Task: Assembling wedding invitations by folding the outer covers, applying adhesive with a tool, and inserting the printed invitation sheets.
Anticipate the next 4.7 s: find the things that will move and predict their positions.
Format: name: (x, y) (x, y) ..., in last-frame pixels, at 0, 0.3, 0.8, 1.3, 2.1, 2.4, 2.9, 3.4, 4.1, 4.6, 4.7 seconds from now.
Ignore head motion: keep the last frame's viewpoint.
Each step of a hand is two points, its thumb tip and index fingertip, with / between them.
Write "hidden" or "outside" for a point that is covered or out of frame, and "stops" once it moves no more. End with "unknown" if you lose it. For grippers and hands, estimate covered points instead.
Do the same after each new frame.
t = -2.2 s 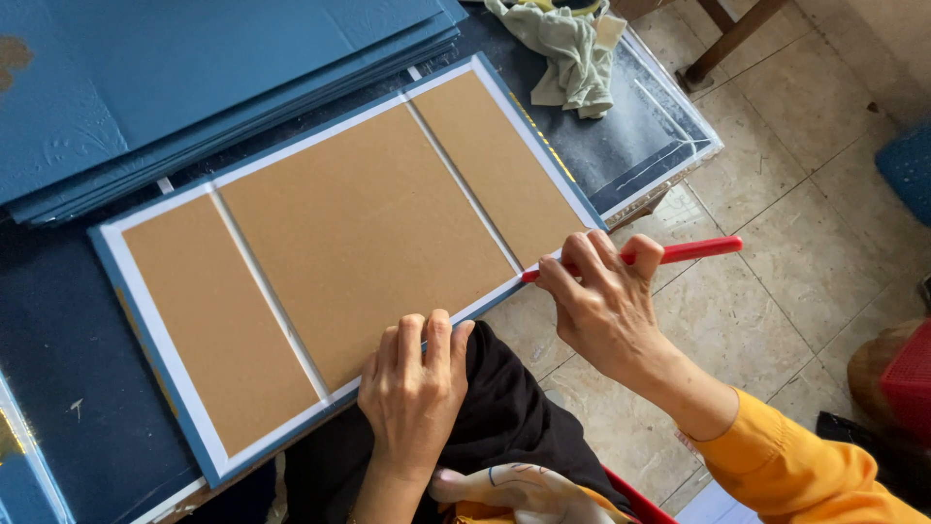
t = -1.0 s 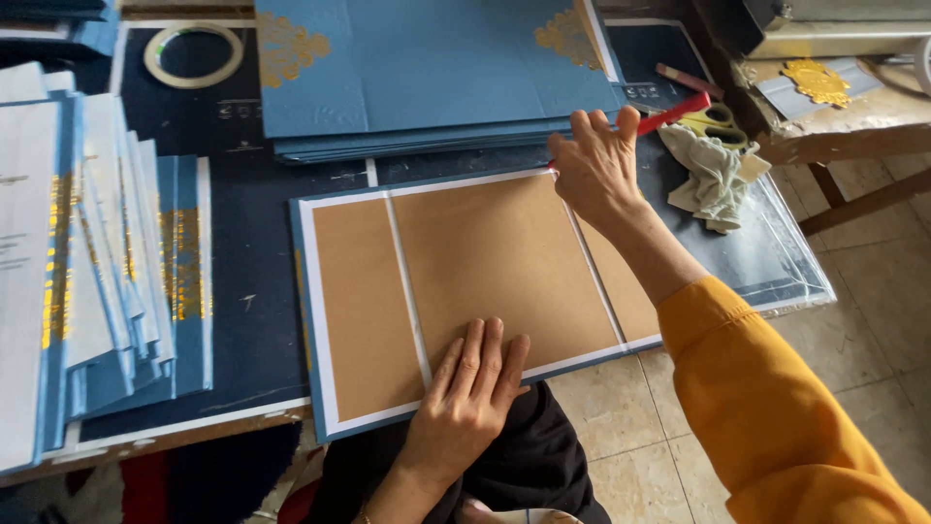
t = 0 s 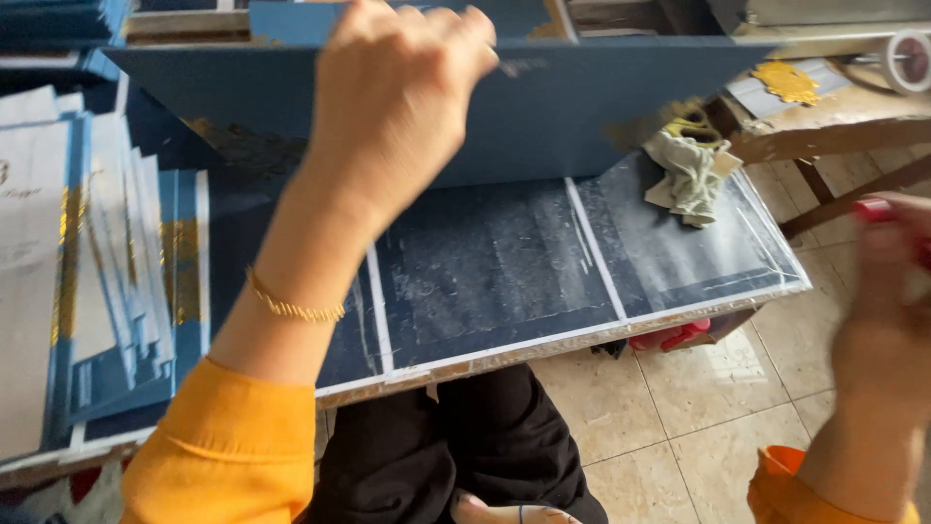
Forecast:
red pen-like tool: (899, 226) (822, 269) (677, 296) (590, 292) (665, 254) (670, 255) (668, 251) (641, 201) (423, 12) (612, 20) outside
blue invitation cover with brown lining: (480, 114) (488, 102) (473, 265) (471, 274) stops
blue invitation cover with brown lining: (313, 22) (313, 22) (313, 22) (313, 22) (313, 22) (454, 40) (478, 43) (475, 80) (426, 32) (432, 57) (433, 52)
left hand: (483, 50)/(461, 76) (476, 34)/(457, 50) (497, 291)/(490, 269) (430, 146)/(447, 112) (315, 133)/(268, 92) (336, 143)/(287, 94) (370, 142)/(336, 113) (361, 175)/(374, 165) (344, 173)/(362, 138) (356, 166)/(374, 141) (371, 145)/(382, 138)
right hand: (850, 225)/(848, 215) (778, 243)/(781, 236) (618, 256)/(624, 248) (500, 269)/(503, 269) (599, 196)/(615, 195) (601, 196)/(617, 197) (600, 193)/(615, 193) (573, 150)/(587, 150) outside outside outside

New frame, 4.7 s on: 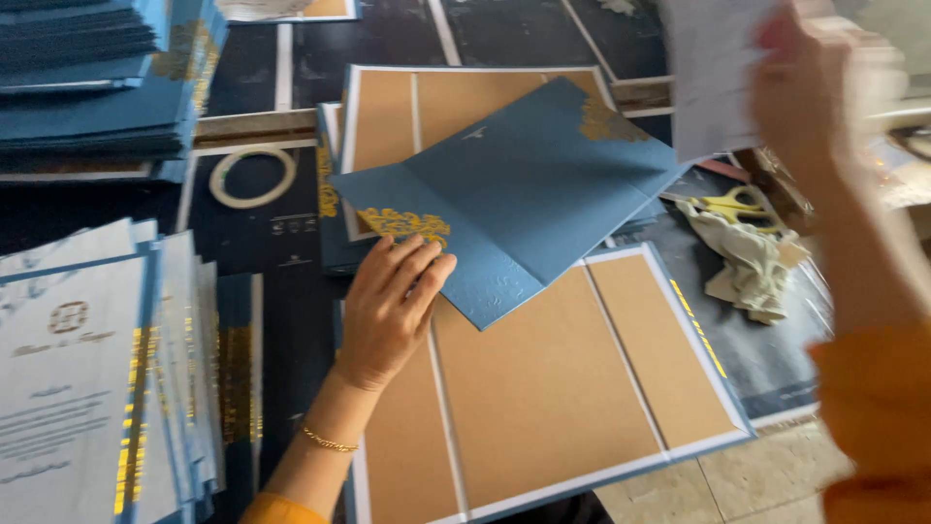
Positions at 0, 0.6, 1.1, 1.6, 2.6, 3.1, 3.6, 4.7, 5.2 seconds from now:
red pen-like tool: (778, 36) outside (877, 515) outside hidden hidden (787, 406) (792, 399) (783, 396)
blue invitation cover with brown lining: (512, 194) (492, 174) (508, 193) stops
printed white invitation sheet: (716, 73) outside (720, 327) (576, 435) (822, 439) (727, 432) (554, 401) (540, 379) (546, 377)
left hand: (439, 271)/(450, 262) (371, 80)/(301, 39) (520, 523)/(508, 507) (553, 470)/(514, 438) outside/(867, 519) (587, 479)/(577, 478) (345, 500)/(331, 513) (367, 504)/(350, 514) (361, 398)/(355, 349)
right hand: (781, 66)/(768, 45) outside (789, 463)/(758, 455) outside (683, 448)/(733, 481) (728, 380)/(752, 403) (750, 411)/(779, 432) (751, 410)/(752, 407) (752, 405)/(763, 416)

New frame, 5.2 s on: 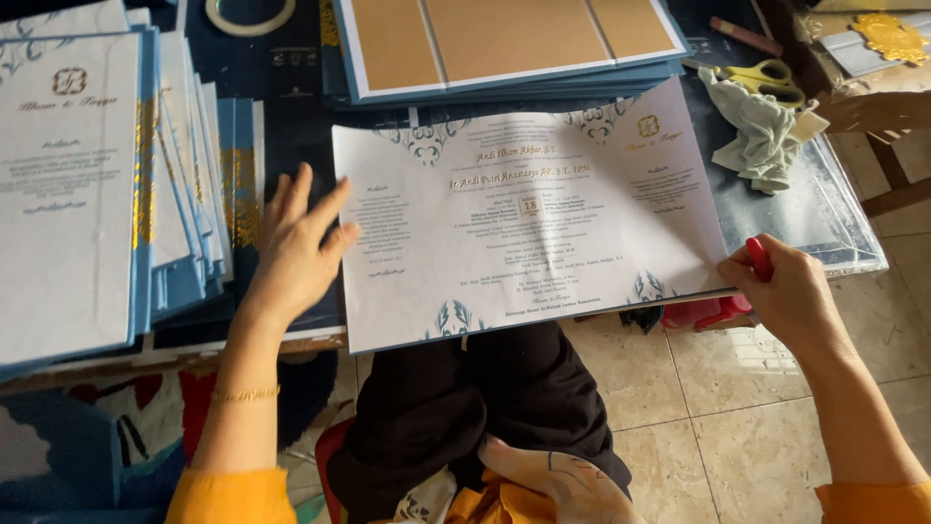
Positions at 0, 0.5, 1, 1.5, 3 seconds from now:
red pen-like tool: (759, 259) (764, 262) (759, 260) (735, 275) (747, 306)
printed white invitation sheet: (531, 215) (516, 223) (519, 225) (531, 227) (496, 228)
left hand: (352, 229)/(347, 183) (338, 197)/(331, 161) (339, 196)/(329, 163) (585, 183)/(560, 130) (679, 162)/(656, 115)

